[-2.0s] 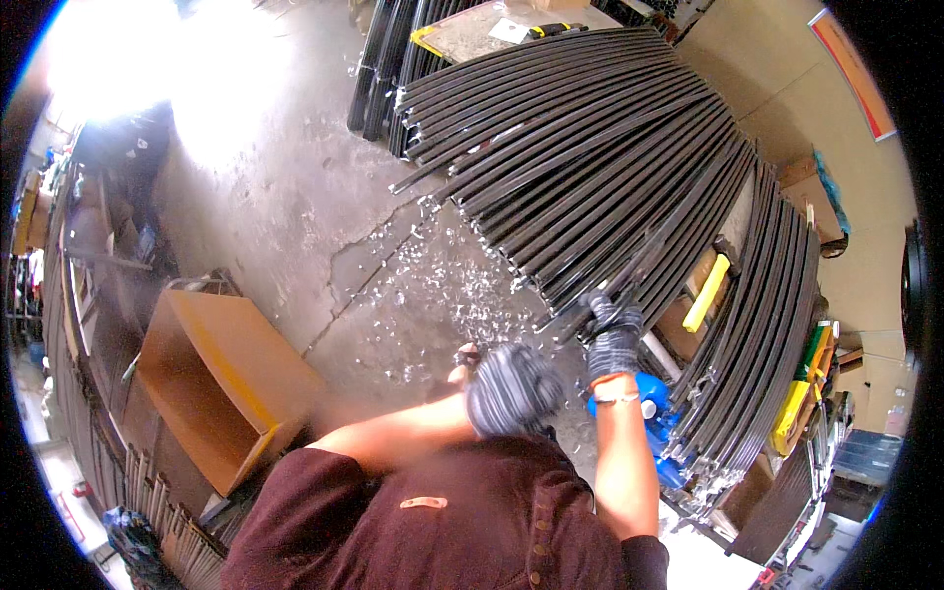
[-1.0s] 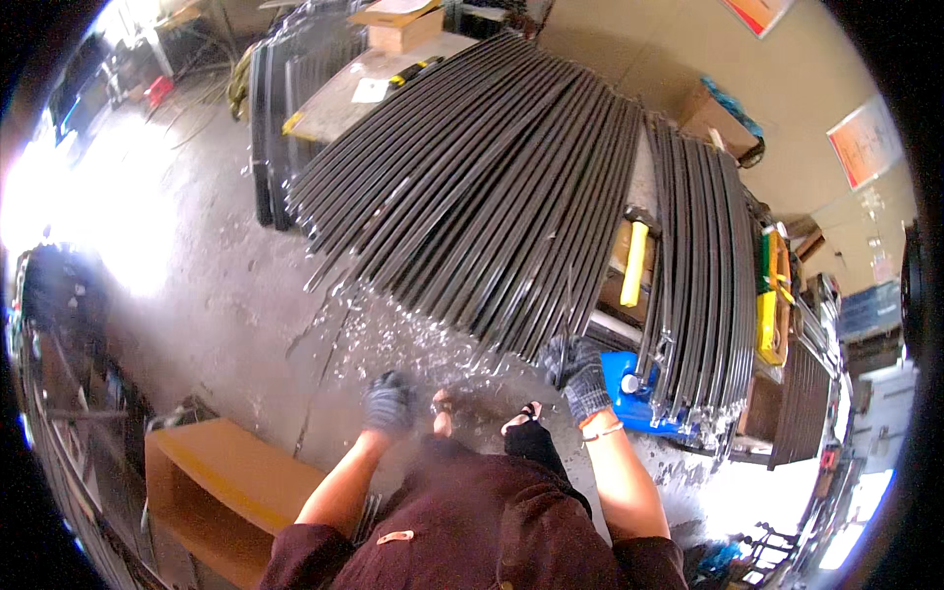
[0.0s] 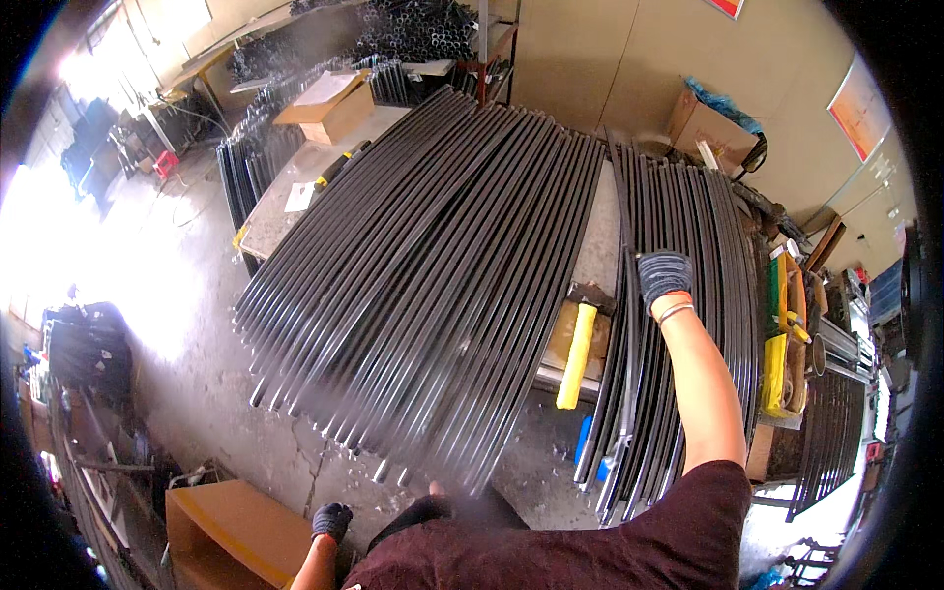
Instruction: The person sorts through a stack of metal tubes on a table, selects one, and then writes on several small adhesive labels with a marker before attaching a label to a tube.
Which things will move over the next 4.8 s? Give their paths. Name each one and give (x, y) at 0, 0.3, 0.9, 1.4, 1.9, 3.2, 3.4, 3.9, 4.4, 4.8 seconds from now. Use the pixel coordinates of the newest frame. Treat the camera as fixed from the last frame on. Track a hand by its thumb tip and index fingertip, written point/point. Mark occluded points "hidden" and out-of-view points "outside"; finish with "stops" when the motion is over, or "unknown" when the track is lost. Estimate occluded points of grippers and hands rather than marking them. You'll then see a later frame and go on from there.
long black metal tube: (633, 288) (694, 282) (686, 288) (661, 320) hidden hidden hidden hidden hidden hidden
bunch of long black metal tubes: (435, 273) (435, 273) (435, 273) (435, 273) (435, 273) (499, 293) (502, 296) (508, 294) (576, 299) (576, 299)
black scissors: (642, 265) (658, 296) (683, 305) (654, 343) (619, 387) (625, 340) (625, 340) (625, 340) (625, 340) hidden
left hand: (351, 512)/(344, 513) (358, 519)/(350, 522) (342, 516)/(344, 515) (338, 508)/(329, 504) (233, 362)/(219, 347) (379, 334)/(386, 288) (378, 337)/(377, 282) (360, 328)/(365, 278) (337, 319)/(361, 312) (291, 319)/(313, 309)
right hand: (651, 265)/(654, 270) (666, 314)/(674, 297) (690, 319)/(705, 313) (658, 356)/(668, 351) (592, 405)/(605, 401) (506, 422)/(534, 400) (520, 423)/(549, 405) (561, 458)/(578, 443) (343, 376)/(357, 360) (256, 287)/(269, 275)

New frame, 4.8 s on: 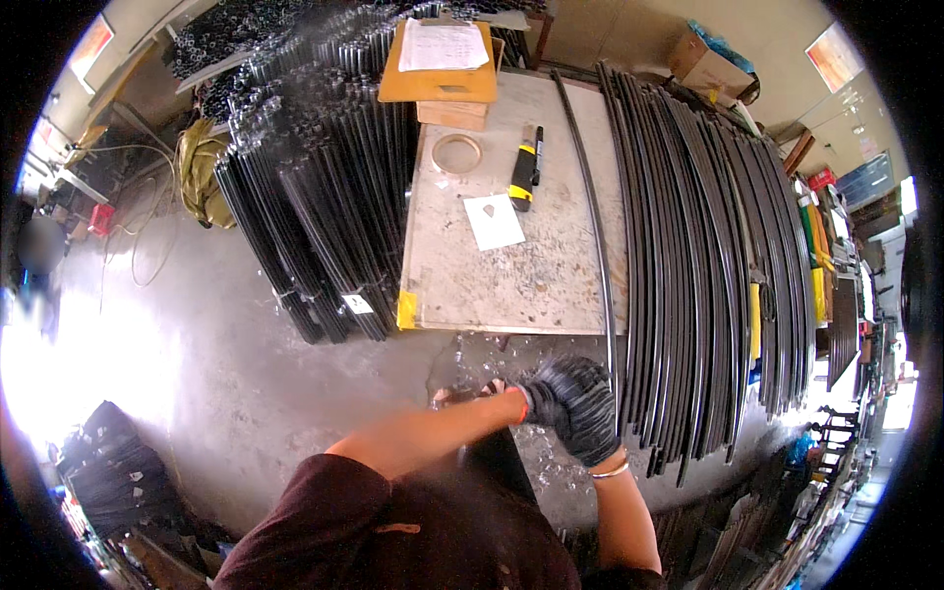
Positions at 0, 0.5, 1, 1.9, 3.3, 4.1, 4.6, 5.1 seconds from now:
orange clipboard with paper: (440, 59) (440, 59) (437, 58) (331, 111) (368, 70) (458, 62) stops
stack of small white labels: hidden hidden hidden (487, 92) (544, 81) (506, 242) (513, 247) (505, 230)
black marker pen: (537, 155) (537, 155) (537, 155) (537, 155) (537, 155) (537, 155) (551, 147) (572, 163)
left hand: (579, 396)/(589, 371) (487, 273)/(481, 225) (396, 89)/(401, 93) (276, 177)/(285, 178) (305, 119)/(318, 121) (408, 136)/(407, 134) (507, 270)/(504, 192) (511, 273)/(491, 203)
right hand: (559, 392)/(565, 367) (572, 262)/(574, 244) (529, 156)/(531, 148) (484, 119)/(483, 99) (554, 70)/(567, 56) (560, 190)/(556, 179) (557, 180)/(560, 159) (562, 224)/(565, 208)

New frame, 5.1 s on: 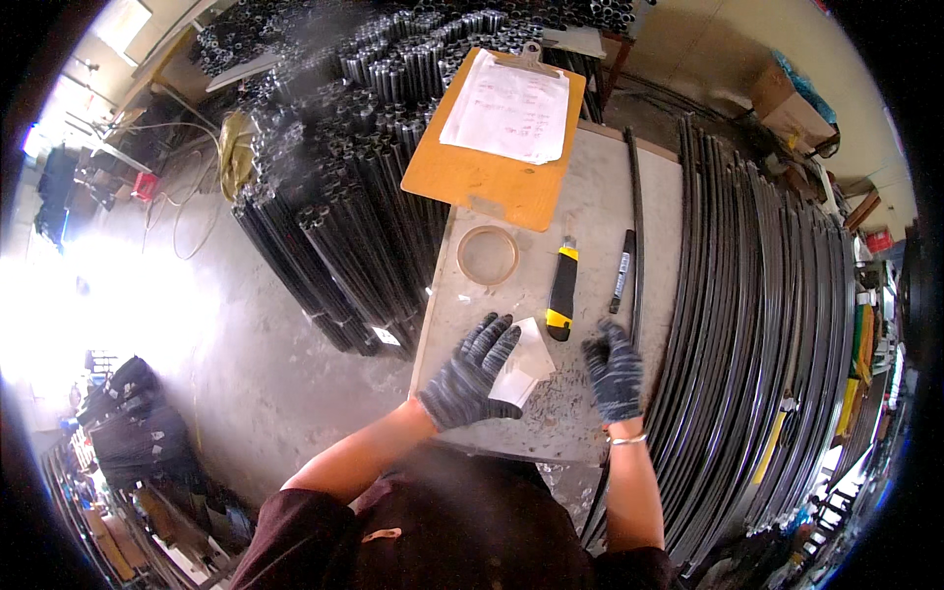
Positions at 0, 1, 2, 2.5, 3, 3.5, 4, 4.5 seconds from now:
stack of small white labels: (522, 363) (521, 352) (525, 337) (525, 337) (525, 337) (523, 332) (522, 332) hidden
black marker pen: (622, 271) (596, 279) (615, 388) (515, 428) (531, 398) (541, 377) stops
left hand: (517, 410)/(512, 331) (491, 419)/(524, 391) (494, 399)/(511, 364) (482, 412)/(488, 390) (458, 390)/(468, 375) (475, 370)/(497, 357) (475, 371)/(496, 358) unknown
right hand: (592, 345)/(600, 326) (570, 322)/(580, 295) (582, 404)/(601, 396) (517, 398)/(496, 405) (692, 418)/(655, 402) (532, 355)/(544, 344) (522, 353)/(530, 346) (523, 353)/(531, 349)

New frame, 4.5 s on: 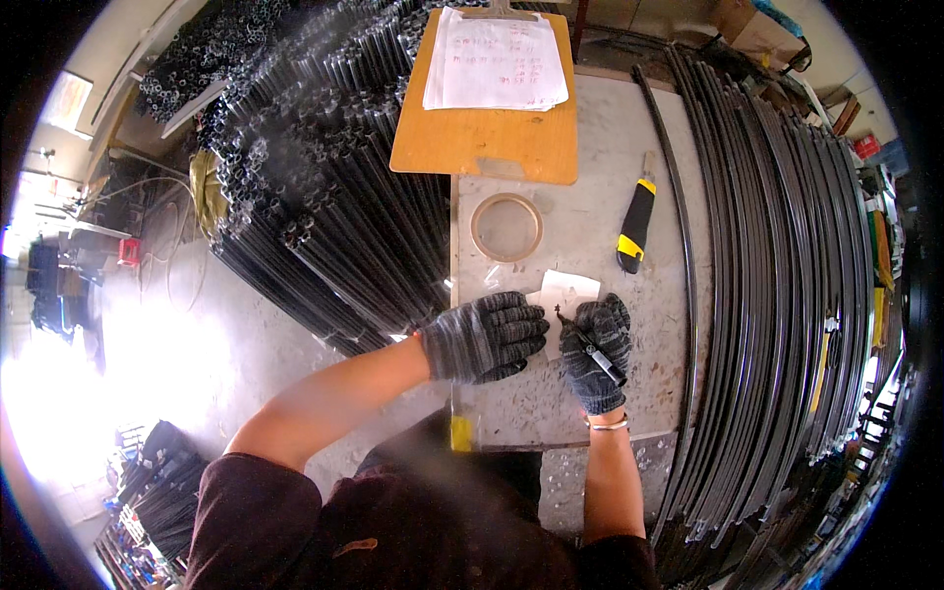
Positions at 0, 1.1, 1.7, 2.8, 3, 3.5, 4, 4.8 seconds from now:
black marker pen: (593, 350) (603, 355) (605, 355) (593, 367) (603, 371) (586, 369) (594, 368) (586, 374)
right hand: (568, 329)/(577, 323) (583, 329)/(590, 321) (586, 332)/(594, 321) (584, 354)/(593, 339) (579, 351)/(585, 340) (581, 351)/(583, 338) (571, 353)/(579, 346) (567, 355)/(577, 352)

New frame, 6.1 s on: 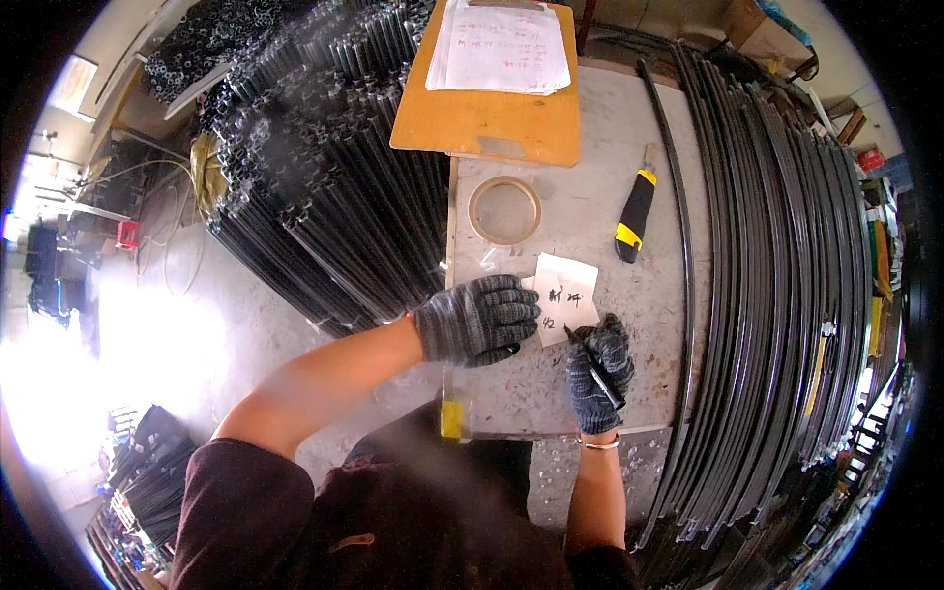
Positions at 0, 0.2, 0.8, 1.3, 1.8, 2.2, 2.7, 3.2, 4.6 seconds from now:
single white label: (565, 298) (566, 298) (566, 298) (566, 298) (568, 298) (566, 301) (587, 303) (619, 326) (654, 307)
black marker pen: (596, 369) (596, 370) (597, 370) (602, 372) (604, 372) (630, 342) (580, 298) (610, 316) (571, 346)
right hand: (577, 344)/(584, 341) (578, 346)/(583, 341) (582, 344)/(592, 332) (580, 346)/(588, 342) (579, 343)/(588, 338) (611, 326)/(621, 310) (580, 279)/(595, 260) (629, 301)/(629, 285) (550, 329)/(564, 318)

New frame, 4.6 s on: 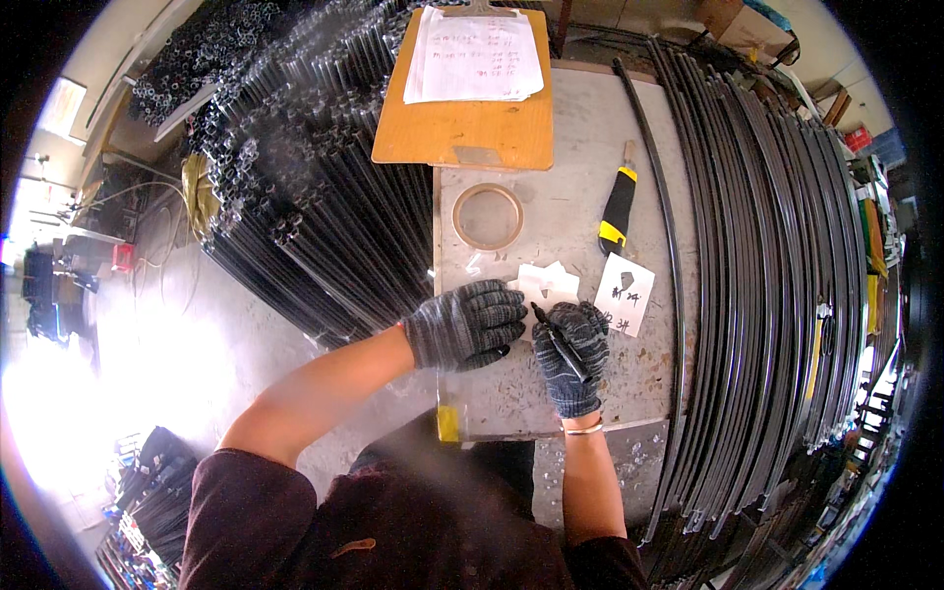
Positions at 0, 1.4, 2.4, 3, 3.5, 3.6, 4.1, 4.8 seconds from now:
black marker pen: (562, 345) (570, 349) (583, 352) (581, 352) (576, 349) (585, 355) (556, 372) (566, 377)
right hand: (541, 330)/(554, 318) (546, 329)/(560, 320) (561, 326)/(569, 316) (566, 325)/(572, 316) (558, 326)/(568, 320) (565, 328)/(572, 322) (536, 350)/(546, 341) (542, 351)/(552, 341)

